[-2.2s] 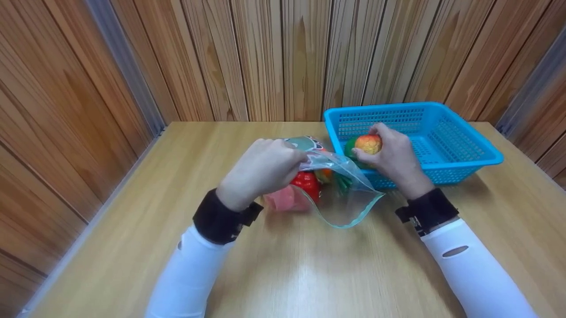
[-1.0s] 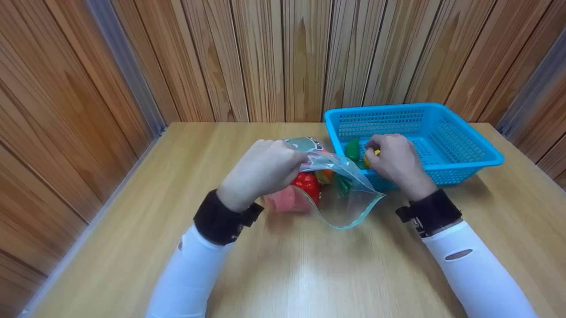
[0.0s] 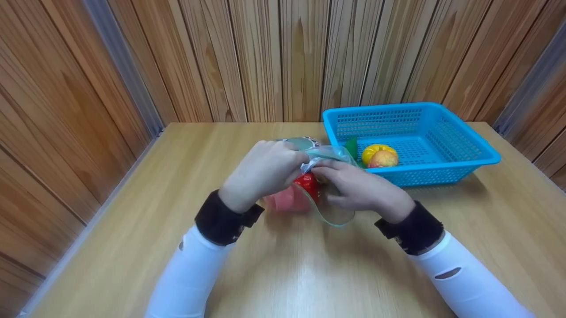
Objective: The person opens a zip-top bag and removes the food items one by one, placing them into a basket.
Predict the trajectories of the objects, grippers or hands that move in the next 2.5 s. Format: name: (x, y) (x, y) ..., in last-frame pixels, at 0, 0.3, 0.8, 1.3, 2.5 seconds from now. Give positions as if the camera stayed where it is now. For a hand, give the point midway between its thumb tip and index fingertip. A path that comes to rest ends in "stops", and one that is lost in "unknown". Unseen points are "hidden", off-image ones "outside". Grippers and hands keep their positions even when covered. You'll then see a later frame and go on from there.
right hand: (321, 187) (323, 196) (324, 188) (323, 185) (329, 168)

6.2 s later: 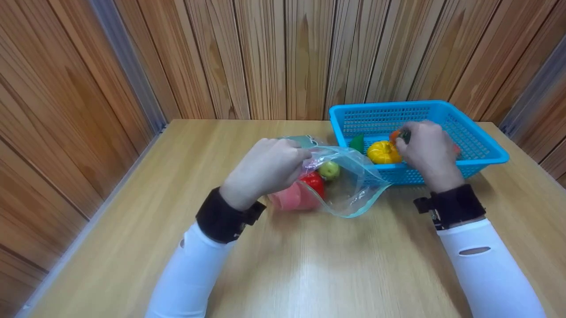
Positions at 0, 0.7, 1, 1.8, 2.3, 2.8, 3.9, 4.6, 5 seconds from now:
clear zip-top bag with green print: (325, 177) (325, 177) (325, 177) (318, 175) (323, 174) (323, 175) (307, 179) (320, 180) (326, 179)
orange toy carrot: (398, 136) hidden hidden (428, 150) stops
red bell pepper: (311, 185) (311, 185) (311, 185) (311, 185) (311, 185) (312, 195) (323, 176) (352, 150) (373, 122)
right hand: (403, 137) (392, 147) (397, 127) (333, 186) (307, 196) (315, 204) (314, 184) (344, 147) (366, 122)

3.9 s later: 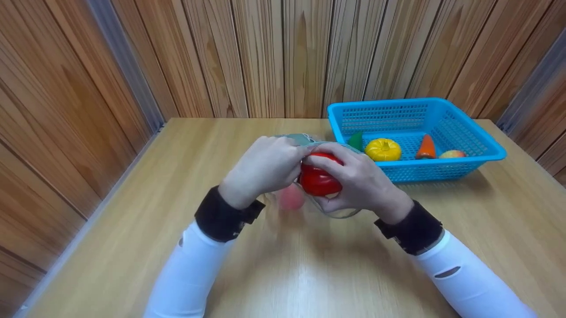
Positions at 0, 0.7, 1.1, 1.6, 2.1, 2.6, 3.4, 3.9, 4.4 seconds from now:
clear zip-top bag with green print: (305, 177) (318, 179) (325, 177) (325, 175) (325, 175) (325, 175) (326, 175) (323, 176) (317, 175)
red bell pepper: (321, 174) (350, 148) (371, 120) (376, 123) (369, 145) (368, 145) (368, 133) stops
right hand: (313, 182) (343, 145) (364, 120) (368, 123) (369, 144) (369, 144) (375, 134) (356, 139) (327, 177)

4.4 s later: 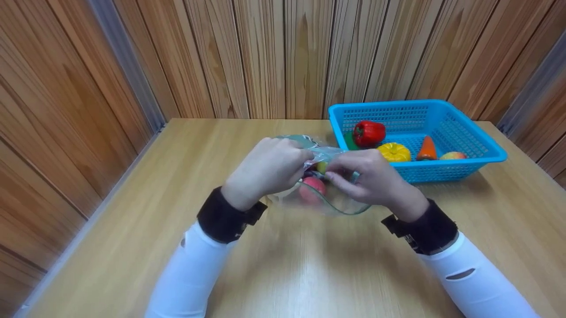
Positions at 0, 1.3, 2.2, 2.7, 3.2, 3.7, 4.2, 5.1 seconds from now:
white garlic bulb: hidden hidden hidden hidden (317, 209) (319, 209) (316, 209) (324, 199)
left hand: (311, 165) (326, 191) (324, 188) (314, 191) (314, 191) (314, 188) (315, 196) (313, 186)

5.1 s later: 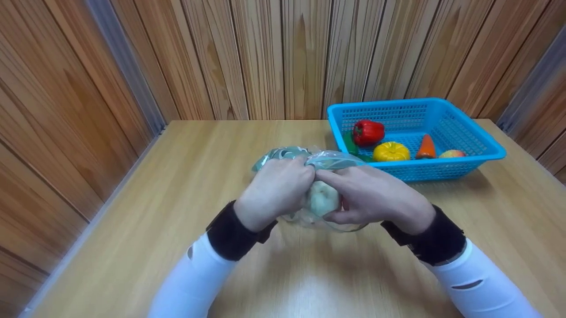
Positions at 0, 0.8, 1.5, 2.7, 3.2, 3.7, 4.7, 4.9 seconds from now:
clear zip-top bag with green print: (313, 175) (311, 182) (325, 186) stops
white garlic bulb: (323, 199) (339, 178) (360, 137) (372, 128) (373, 129) (362, 140) stops
pink peach: hidden (370, 183) (393, 152) (386, 143) (386, 144) (387, 144) (376, 153) (375, 153)
right hand: (322, 203) (342, 182) (370, 140) (376, 127) (375, 128) (376, 130) (371, 146) (371, 147)

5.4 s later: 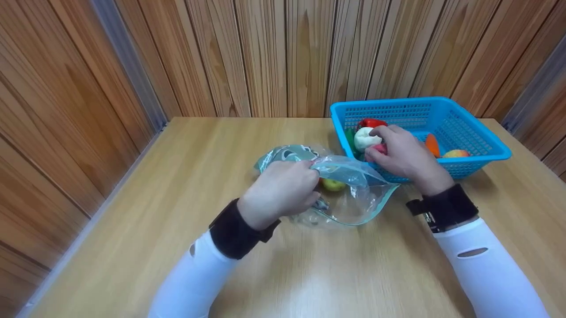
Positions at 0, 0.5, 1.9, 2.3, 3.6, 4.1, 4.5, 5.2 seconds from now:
left hand: (316, 193) (318, 193) (331, 182) (332, 189) (329, 187) (329, 190) (328, 188) (327, 184)
right hand: (372, 145) (361, 148) (323, 185) (320, 193) (319, 196) (332, 214) (315, 202) (316, 194)

